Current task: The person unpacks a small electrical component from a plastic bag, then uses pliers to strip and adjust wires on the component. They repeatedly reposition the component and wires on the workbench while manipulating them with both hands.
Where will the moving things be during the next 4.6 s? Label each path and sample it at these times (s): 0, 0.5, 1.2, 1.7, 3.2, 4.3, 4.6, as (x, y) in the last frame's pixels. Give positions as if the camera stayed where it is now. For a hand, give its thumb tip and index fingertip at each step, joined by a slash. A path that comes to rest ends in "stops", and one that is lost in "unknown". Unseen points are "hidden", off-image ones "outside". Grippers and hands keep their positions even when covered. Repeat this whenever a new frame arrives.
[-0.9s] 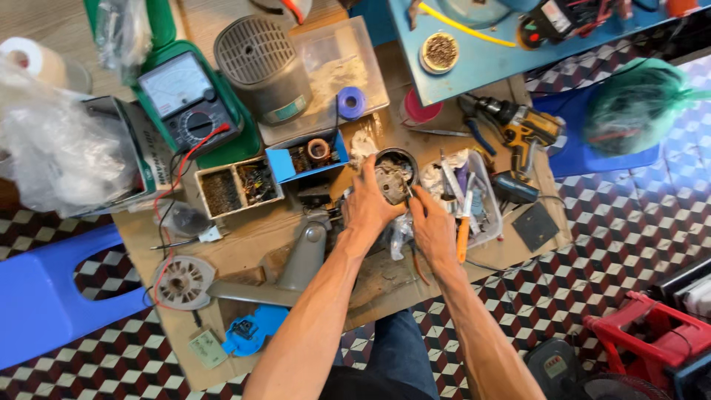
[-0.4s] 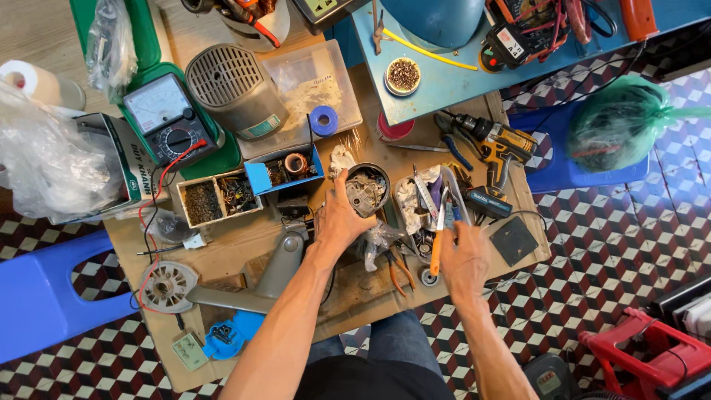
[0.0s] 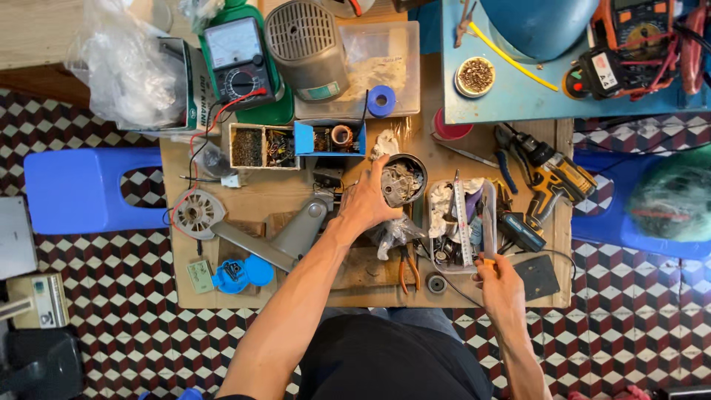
orange utility knife: (488, 258) (417, 197) (421, 185) (426, 175) (407, 198) (409, 197) (420, 187)
left hand: (399, 215)/(385, 155) (403, 215)/(386, 152) (408, 217)/(391, 151) (407, 217)/(391, 153) (411, 205)/(388, 145) stops
right hand: (482, 265)/(481, 254) (426, 209)/(424, 185) (435, 196)/(426, 180) (446, 182)/(428, 170) (409, 202)/(418, 189) (416, 192)/(419, 189) (424, 185)/(427, 184)

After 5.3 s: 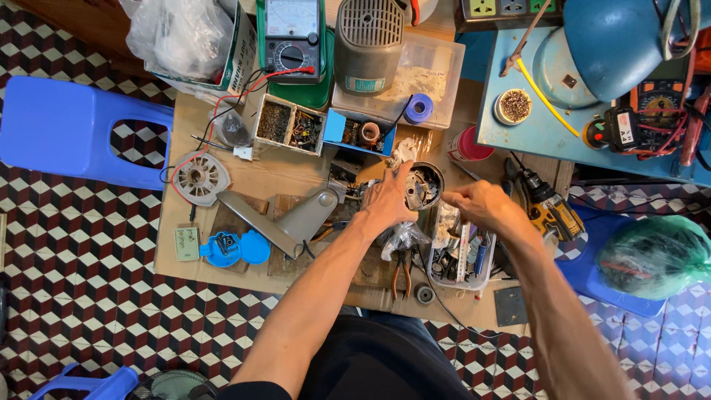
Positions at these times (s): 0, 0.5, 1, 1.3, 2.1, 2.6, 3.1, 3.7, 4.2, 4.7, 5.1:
orange utility knife: (447, 199) (423, 231) (436, 237) (432, 237) (426, 239) (431, 238) (424, 239) (424, 239) (428, 238) (416, 238) (423, 243)
round metal fan motor: (421, 186) (421, 196) (427, 200) (425, 199) (427, 203) (425, 203) (424, 202) (426, 203) (426, 203) (427, 203) (430, 211)
left hand: (413, 221)/(410, 160) (413, 232)/(414, 164) (417, 235)/(423, 171) (413, 236)/(420, 171) (415, 237)/(422, 173) (414, 238)/(421, 174) (410, 238)/(419, 175) (414, 238)/(422, 173) (413, 239)/(421, 175) (416, 235)/(421, 175) (415, 239)/(429, 188)
right hand: (447, 195)/(451, 201) (422, 246)/(426, 228) (443, 249)/(440, 231) (438, 246)/(437, 229) (430, 252)/(434, 237) (436, 248)/(436, 236) (424, 248)/(430, 237) (426, 248)/(431, 238) (431, 248)/(436, 239) (411, 245)/(422, 240) (419, 251)/(427, 247)

